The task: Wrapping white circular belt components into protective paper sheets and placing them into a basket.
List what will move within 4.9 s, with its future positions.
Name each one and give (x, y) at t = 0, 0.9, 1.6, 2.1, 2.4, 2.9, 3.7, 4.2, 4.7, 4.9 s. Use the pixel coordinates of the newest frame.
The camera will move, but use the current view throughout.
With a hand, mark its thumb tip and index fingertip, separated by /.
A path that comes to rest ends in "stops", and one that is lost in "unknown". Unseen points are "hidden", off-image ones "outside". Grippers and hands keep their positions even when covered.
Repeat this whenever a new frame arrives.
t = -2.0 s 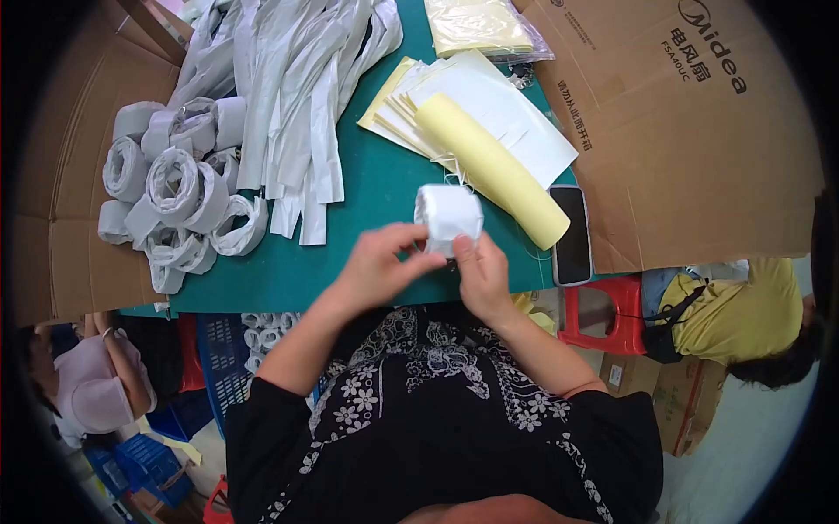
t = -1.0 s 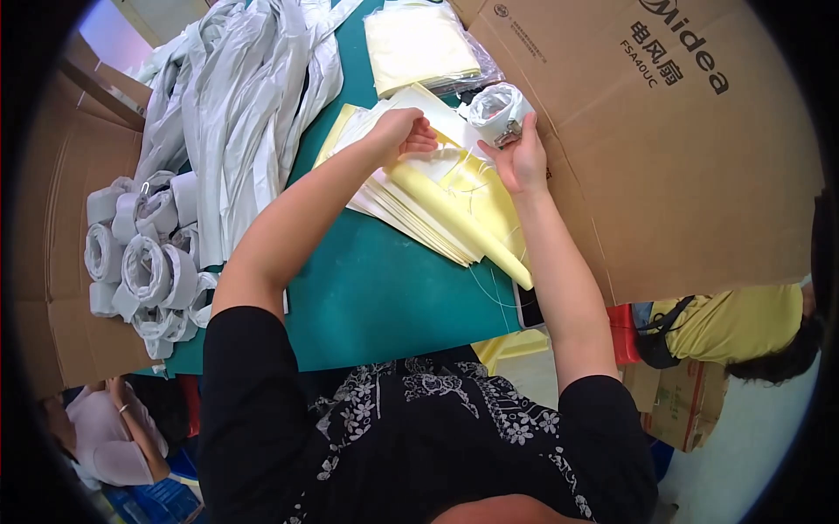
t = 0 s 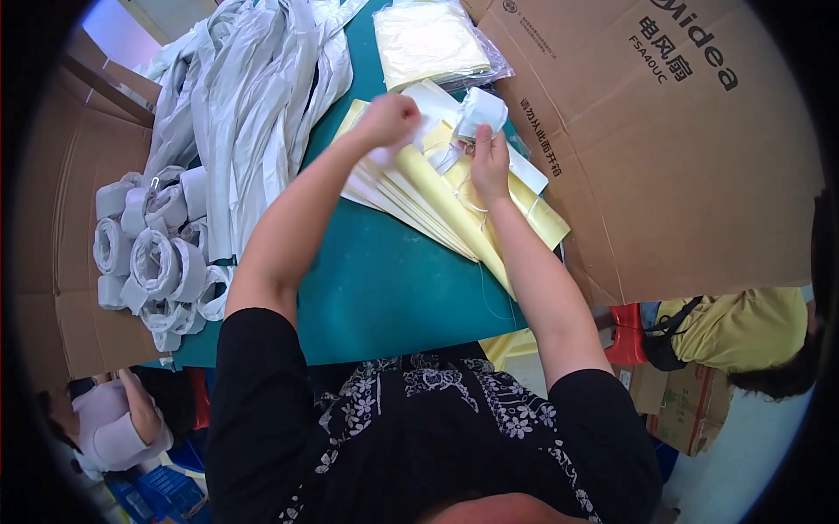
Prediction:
white paper-wrapped belt coil: (481, 115) (390, 65) (370, 192) (326, 266) (326, 274) (330, 269) (305, 270) (296, 262) (291, 257) (302, 267)
white adhesive strip: (422, 141) (233, 176) (182, 254) (315, 304) (310, 319) (324, 288) (314, 274) (311, 279) (309, 301) (314, 301)
curled yellow backing sheet: (485, 210) (424, 272) stops
left hand: (412, 117)/(411, 117) (188, 154)/(192, 146) (138, 235)/(141, 227) (321, 290)/(313, 285) (322, 298)/(308, 289) (323, 282)/(302, 279) (312, 323)/(331, 263) (294, 315)/(305, 258) (306, 324)/(303, 314) (311, 312)/(308, 304)
right hand: (488, 127)/(474, 122) (438, 81)/(407, 56) (415, 181)/(389, 173) (344, 285)/(340, 253) (333, 296)/(334, 268) (346, 275)/(342, 263) (327, 320)/(331, 303) (308, 336)/(299, 310) (330, 304)/(313, 284) (326, 300)/(316, 277)

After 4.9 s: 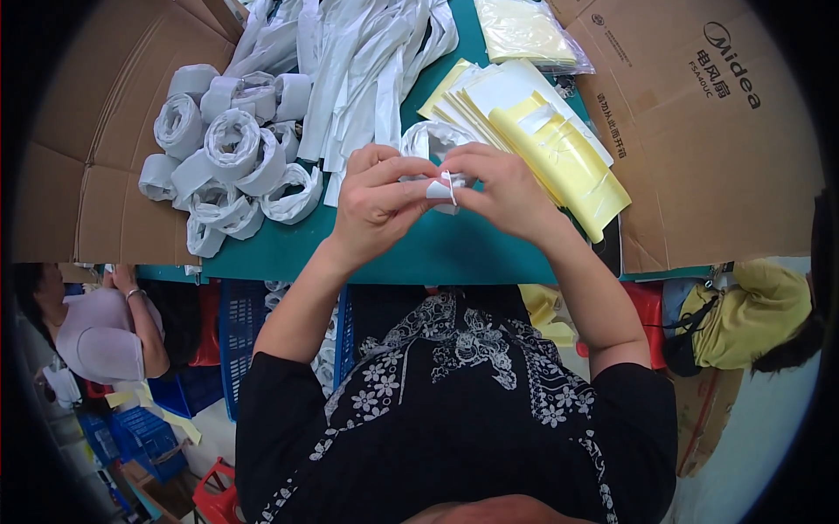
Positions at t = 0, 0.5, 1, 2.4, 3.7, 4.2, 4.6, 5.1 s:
white paper-wrapped belt coil: (438, 155) (435, 214) (437, 227) (414, 209) (420, 216) (137, 87) (147, 137) (147, 137)
white adhesive strip: (440, 189) (442, 228) (441, 228) hidden hidden hidden hidden hidden
left hand: (433, 199)/(439, 186) (433, 245)/(444, 219) (437, 247)/(437, 234) (422, 227)/(407, 168) (414, 208)/(396, 169) (113, 82)/(121, 95) (128, 121)/(116, 144) (370, 149)/(372, 131)
right hand: (449, 192)/(444, 169) (448, 217)/(438, 217) (446, 215)/(430, 224) (561, 155)/(557, 183) (598, 341)/(592, 335) (544, 323)/(546, 301) (523, 285)/(516, 267) (571, 141)/(569, 130)

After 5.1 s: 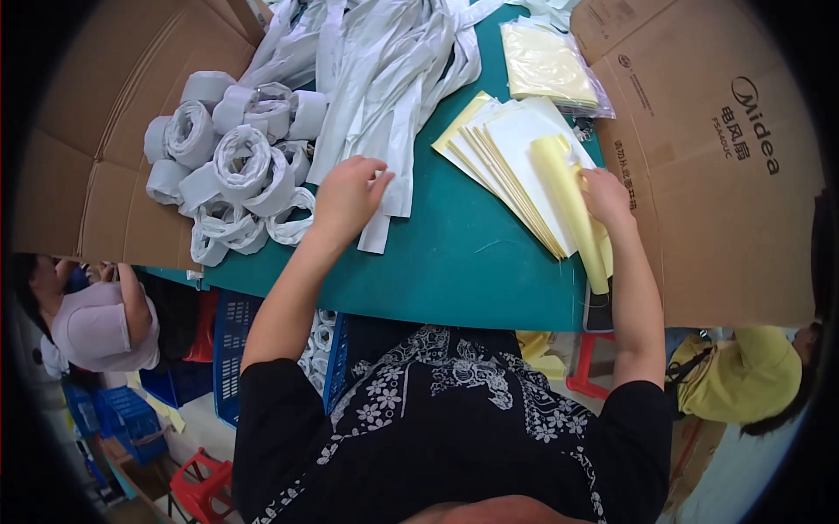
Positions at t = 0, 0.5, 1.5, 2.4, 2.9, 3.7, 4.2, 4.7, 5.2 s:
belt in white paper sleeve: (400, 144) (400, 144) (444, 176) (445, 174) (444, 175) (444, 199) (442, 231) (428, 247) (430, 261)
left hand: (385, 182)/(389, 163) (387, 101)/(381, 84) (435, 308)/(435, 289) (464, 305)/(438, 263) (467, 316)/(436, 269) (405, 254)/(412, 233) (427, 278)/(447, 276) (421, 253)/(429, 252) (419, 238)/(432, 246)
right hand: (586, 189)/(585, 177) (499, 113)/(500, 109) (444, 117)/(437, 121) (445, 122)/(440, 122) (443, 132)/(436, 136) (440, 165)/(433, 153) (444, 203)/(433, 195) (439, 225)/(429, 207) (443, 277)/(442, 262)

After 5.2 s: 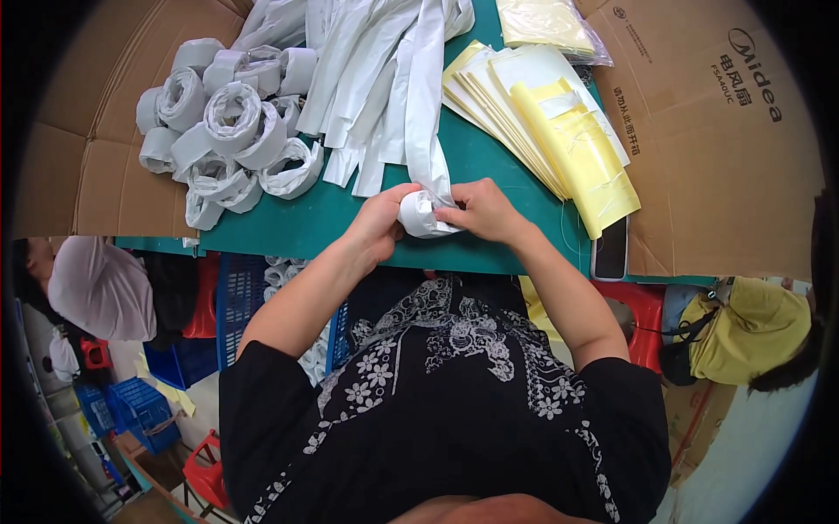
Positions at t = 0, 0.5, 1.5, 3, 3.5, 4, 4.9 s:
belt in white paper sleeve: (425, 207) (454, 224) (451, 208) (465, 207) (464, 174) (646, 105) (589, 91)
white adhesive strip: hidden (561, 105) (561, 105) (561, 105) (561, 105) (561, 105) outside
left hand: (412, 183)/(427, 191) (432, 244)/(442, 232) (445, 247)/(448, 228) (474, 193)/(480, 180) (431, 154)/(470, 151) (539, 72)/(535, 71) outside
right hand: (439, 221)/(438, 207) (450, 206)/(435, 199) (453, 188)/(435, 182) (469, 173)/(454, 146) (456, 226)/(475, 195) (662, 131)/(648, 108) (586, 100)/(583, 91)

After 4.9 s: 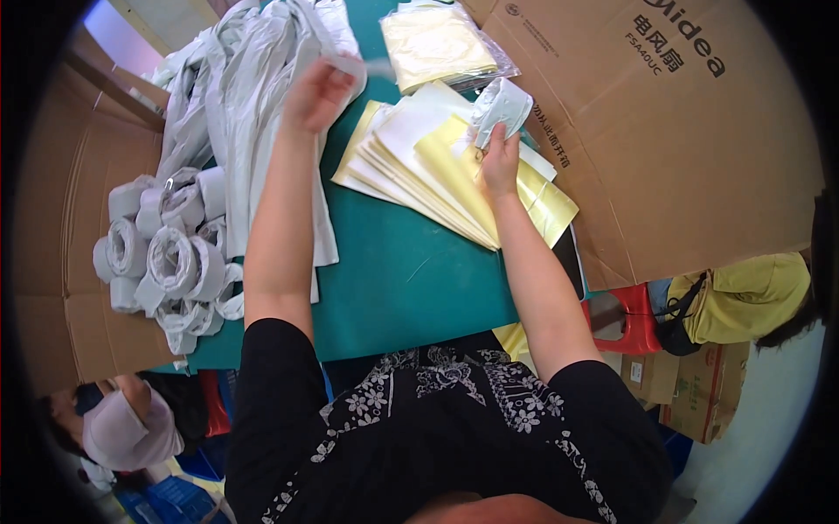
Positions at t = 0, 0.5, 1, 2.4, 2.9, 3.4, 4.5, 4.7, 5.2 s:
curled yellow backing sheet: (492, 181) (493, 198) stops
belt in white paper sleeve: (501, 111) (403, 172) (370, 258) (373, 271) (398, 260) (388, 276) (380, 302) (373, 305) (381, 322)
white adhesive strip: (357, 65) (322, 304) (327, 356) (389, 300) (419, 285) (383, 315) (373, 284) (365, 288) (377, 305)
left hand: (322, 64)/(333, 63) (354, 225)/(357, 226) (377, 285)/(362, 293) (378, 327)/(377, 264) (380, 312)/(345, 271) (395, 314)/(394, 306) (381, 330)/(379, 326) (385, 322)/(358, 273) (381, 319)/(383, 288)
right hand: (500, 124)/(495, 113) (416, 181)/(412, 167) (389, 295)/(388, 267) (380, 329)/(419, 285) (408, 307)/(413, 282) (403, 289)/(409, 276) (381, 288)/(393, 294) (379, 310)/(387, 291) (394, 337)/(388, 312)

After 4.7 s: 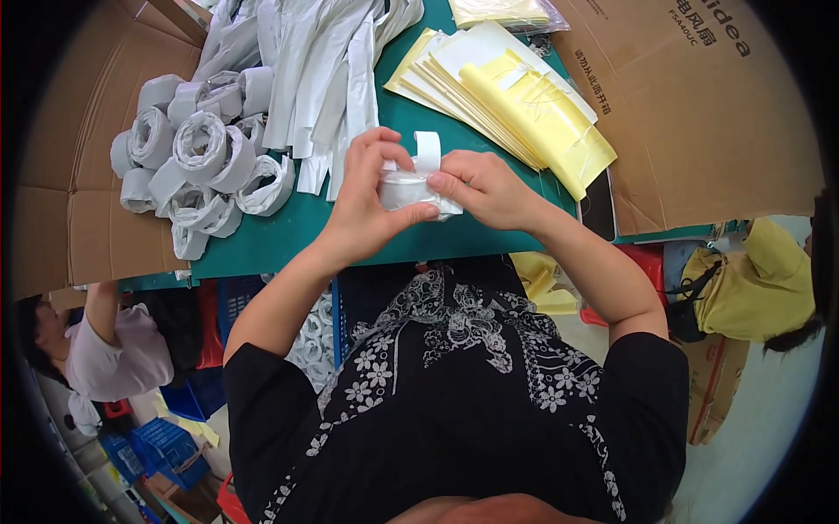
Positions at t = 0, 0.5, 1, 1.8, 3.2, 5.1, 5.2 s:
belt in white paper sleeve: (419, 191) (421, 218) (431, 204) (412, 194) (247, 81) (257, 89) (257, 89)
white adhesive strip: (427, 151) (429, 185) (419, 207) hidden hidden hidden hidden
belt in white paper sleeve: (362, 94) (362, 94) (362, 94) (362, 94) (370, 91) (399, 132) (398, 133)
left hand: (429, 211)/(412, 152) (423, 212)/(426, 187) (417, 221)/(433, 198) (398, 197)/(400, 186) (268, 67)/(268, 54) (400, 225)/(433, 206) (401, 223)/(431, 205)
right hand: (428, 194)/(433, 185) (435, 232)/(429, 210) (433, 213)/(425, 200) (413, 169)/(409, 180) (380, 94)/(391, 100) (388, 123)/(381, 114) (388, 124)/(382, 115)

